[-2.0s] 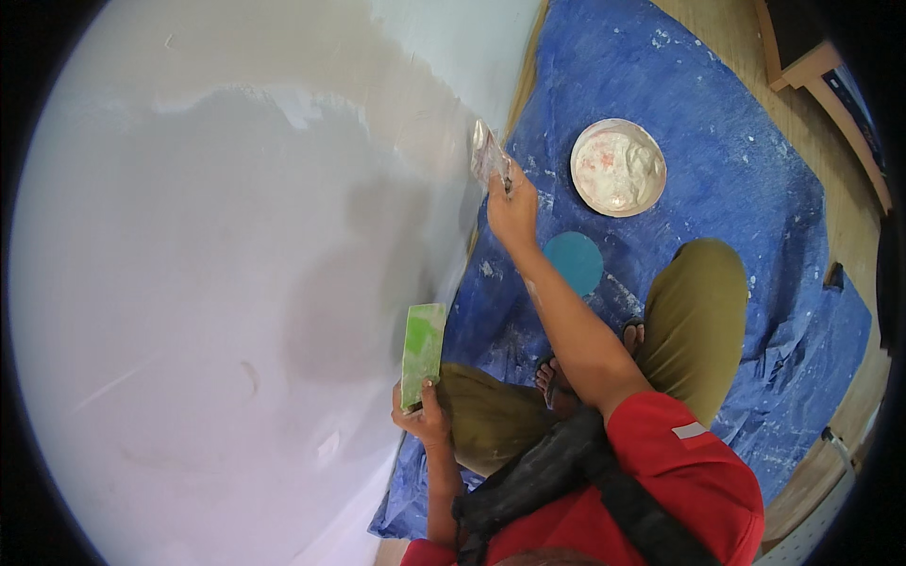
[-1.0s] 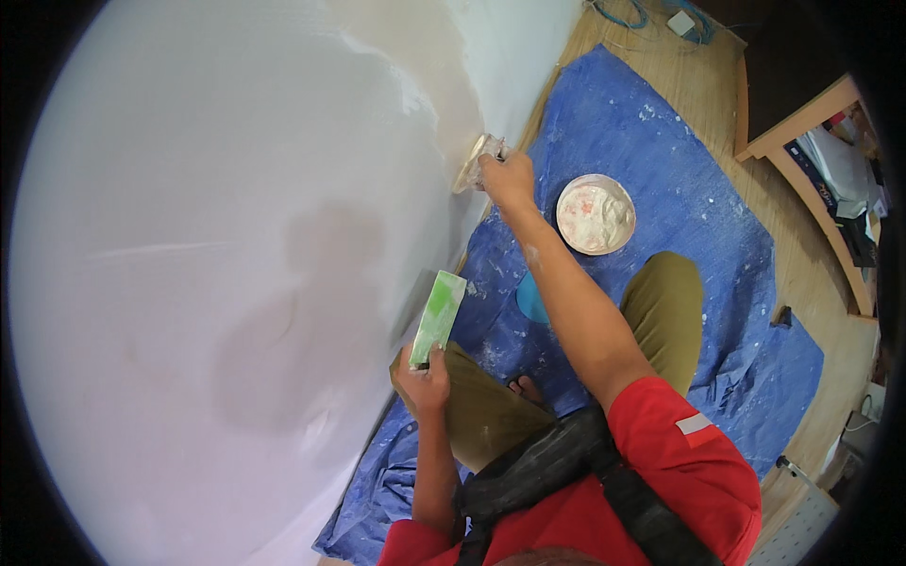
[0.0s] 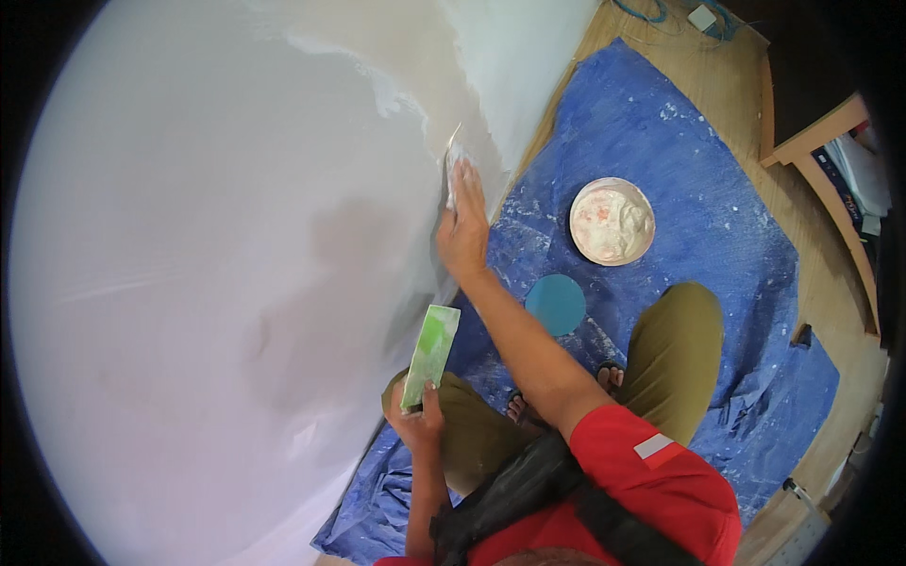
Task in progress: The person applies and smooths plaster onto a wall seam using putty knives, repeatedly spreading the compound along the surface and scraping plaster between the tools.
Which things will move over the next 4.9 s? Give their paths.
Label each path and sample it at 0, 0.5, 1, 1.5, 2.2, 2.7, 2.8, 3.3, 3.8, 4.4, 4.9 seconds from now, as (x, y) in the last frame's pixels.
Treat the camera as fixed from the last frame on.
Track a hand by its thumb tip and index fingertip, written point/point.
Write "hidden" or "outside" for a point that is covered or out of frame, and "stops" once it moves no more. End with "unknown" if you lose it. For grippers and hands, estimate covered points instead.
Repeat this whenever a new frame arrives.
green plastic scraper: (432, 354) (434, 335) (435, 332) (426, 369) (463, 293) (473, 288) (477, 287) (469, 284) (448, 318) (438, 344) (477, 294)
plaster-covered metal putty knife: (453, 167) (490, 187) (480, 178) (451, 215) (540, 221) (547, 253) (547, 260) (552, 242) (545, 240) (490, 170) (456, 110)
left hand: (424, 383)/(417, 376) (431, 366)/(425, 360) (430, 363)/(423, 355) (423, 395)/(413, 388) (450, 327)/(442, 305) (457, 323)/(448, 297) (459, 322)/(450, 295) (452, 322)/(446, 297) (433, 354)/(426, 331) (428, 377)/(422, 349) (462, 324)/(463, 305)
right hand: (455, 204)/(457, 166) (503, 181)/(499, 179) (498, 199)/(496, 176) (464, 233)/(459, 206) (561, 234)/(554, 217) (558, 270)/(548, 254) (553, 274)/(544, 255) (566, 262)/(558, 244) (558, 237)/(550, 235) (505, 164)/(501, 165) (471, 87)/(470, 93)

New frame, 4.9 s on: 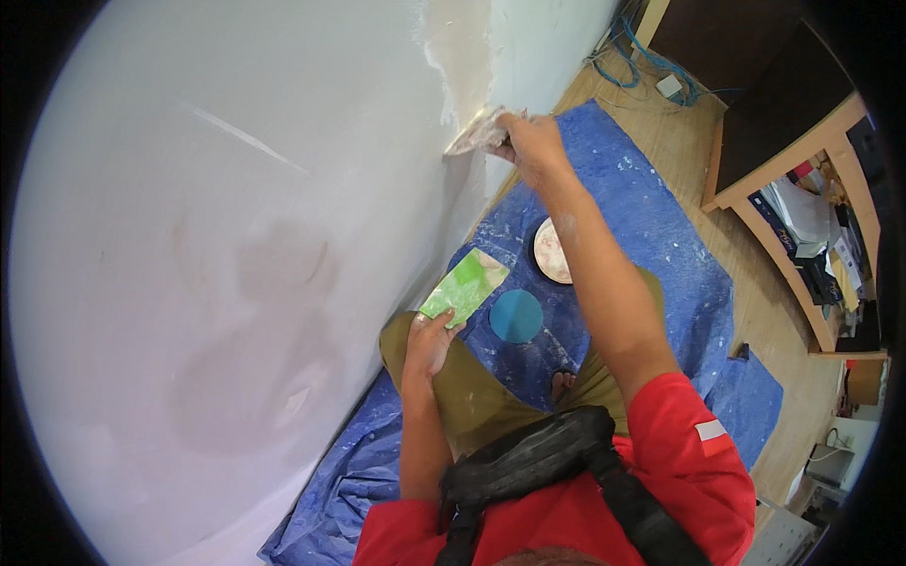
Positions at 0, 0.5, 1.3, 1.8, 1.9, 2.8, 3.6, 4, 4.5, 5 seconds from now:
green plastic scraper: (463, 287) (464, 283) (467, 259) (469, 267) (468, 271) (445, 289) (423, 304) (441, 288) (458, 281) (468, 292)
plaster-covered metal putty knife: (481, 133) (561, 125) (537, 263) (513, 265) (513, 264) (503, 206) (451, 213) (476, 172) (509, 111) (533, 220)
left hand: (449, 311)/(449, 297) (451, 298)/(450, 285) (455, 284)/(451, 269) (464, 286)/(461, 273) (466, 287)/(466, 273) (436, 312)/(431, 297) (426, 318)/(421, 303) (434, 313)/(428, 297) (450, 302)/(445, 286) (458, 308)/(458, 294)
right hand: (498, 118)/(494, 122) (587, 126)/(579, 121) (554, 264)/(550, 256) (532, 266)/(525, 261) (533, 266)/(527, 260) (515, 207)/(512, 205) (468, 227)/(470, 202) (494, 163)/(488, 165) (538, 117)/(532, 112) (543, 217)/(540, 217)

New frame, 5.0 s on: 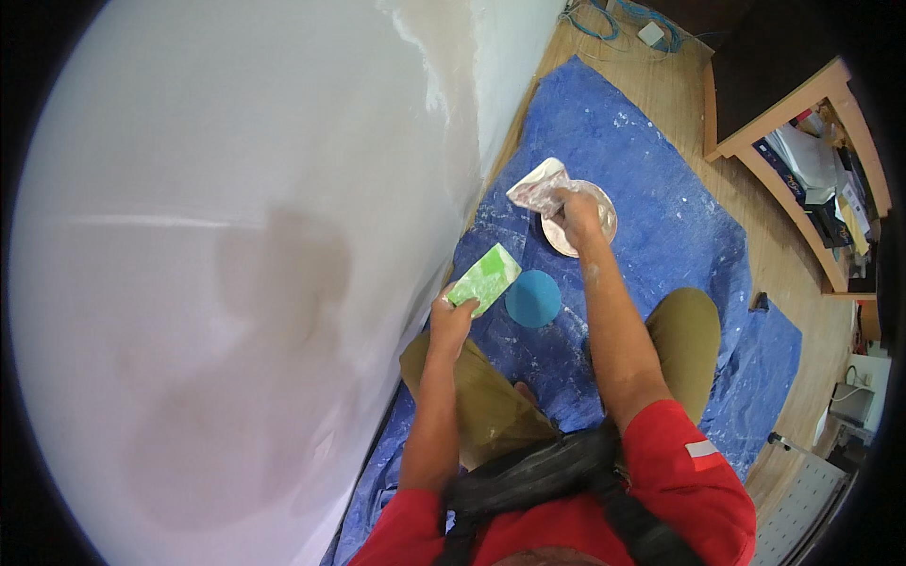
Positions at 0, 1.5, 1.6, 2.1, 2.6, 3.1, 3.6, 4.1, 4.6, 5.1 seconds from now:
green plastic scraper: (483, 280) (467, 309) (459, 317) (449, 329) (441, 327) (430, 327) (429, 287) (435, 282) (433, 283) (427, 282)
plaster-covered metal putty knife: (542, 190) (481, 206) (471, 197) (476, 149) (496, 178) (452, 243) (478, 216) (485, 217) (486, 216) (473, 237)
left hand: (475, 300)/(472, 283) (466, 336)/(454, 321) (459, 346)/(448, 327) (448, 360)/(438, 342) (441, 357)/(430, 341) (432, 360)/(421, 347) (432, 313)/(415, 299) (437, 311)/(416, 295) (434, 312)/(415, 298) (430, 312)/(407, 297)
right hand: (553, 186)/(549, 186) (489, 200)/(489, 195) (481, 185)/(480, 187) (494, 150)/(485, 148) (495, 189)/(499, 169) (463, 264)/(455, 239) (495, 226)/(485, 213) (503, 229)/(490, 212) (505, 226)/(492, 211) (482, 252)/(469, 237)

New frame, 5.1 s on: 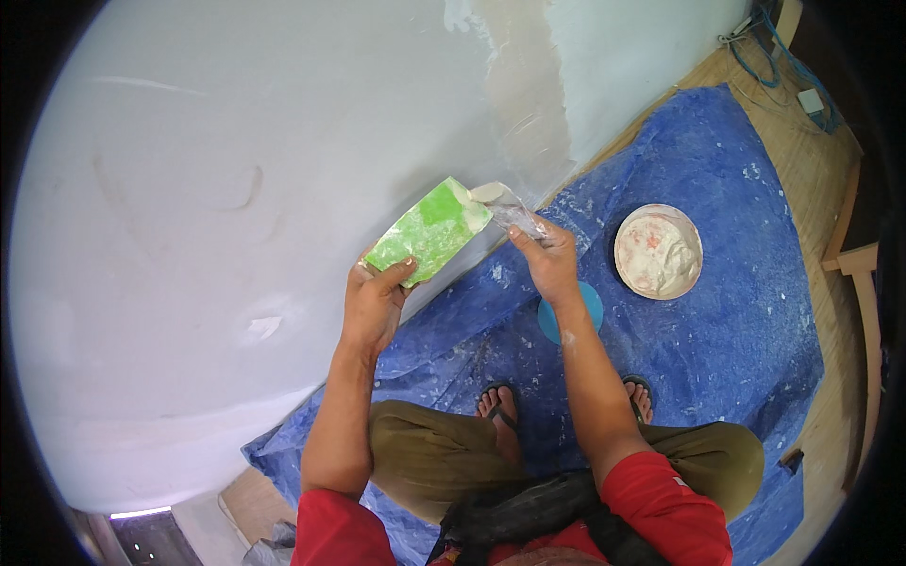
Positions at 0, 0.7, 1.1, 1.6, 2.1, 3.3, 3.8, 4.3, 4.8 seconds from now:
green plastic scraper: (428, 231) (424, 220) (452, 237) (456, 234) (466, 226) (443, 236) (446, 236) (447, 236) (454, 236)
plaster-covered metal putty knife: (510, 211) (525, 195) (560, 198) (536, 209) (535, 236) (569, 177) (588, 180) (580, 181) (573, 192)
left hand: (411, 259)/(405, 237) (398, 255)/(399, 229) (431, 264)/(433, 242) (436, 260)/(437, 236) (438, 259)/(440, 230) (417, 257)/(424, 242) (419, 257)/(428, 243) (419, 257)/(427, 241) (426, 259)/(431, 241)
right hand: (512, 230)/(507, 210) (538, 219)/(534, 203) (578, 215)/(573, 204) (543, 229)/(538, 216) (527, 240)/(524, 227) (600, 206)/(590, 190) (615, 200)/(593, 206) (609, 202)/(597, 218) (578, 211)/(583, 196)

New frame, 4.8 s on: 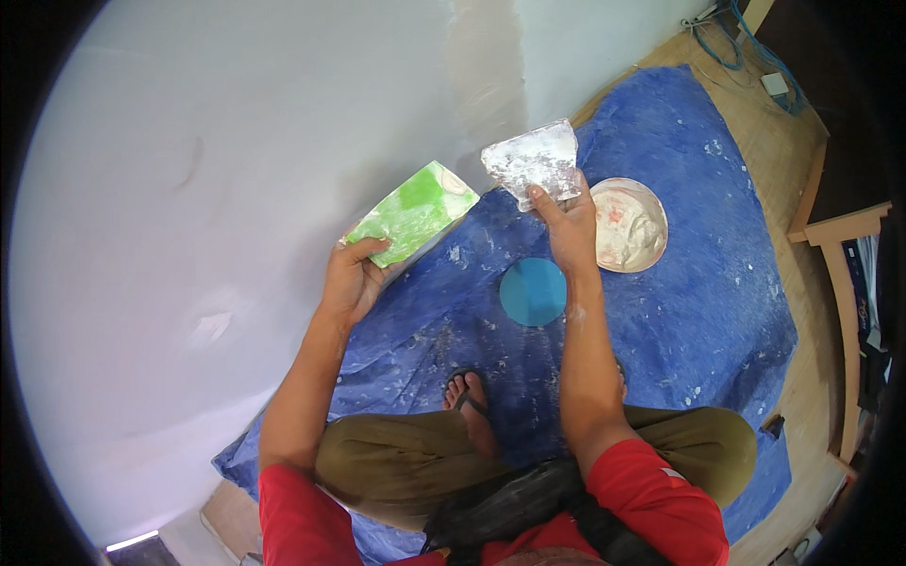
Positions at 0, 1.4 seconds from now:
plaster-covered metal putty knife: (535, 164) (477, 196)
left hand: (382, 239)/(387, 220) (400, 234)/(398, 213)
right hand: (541, 182)/(545, 168) (494, 198)/(483, 191)

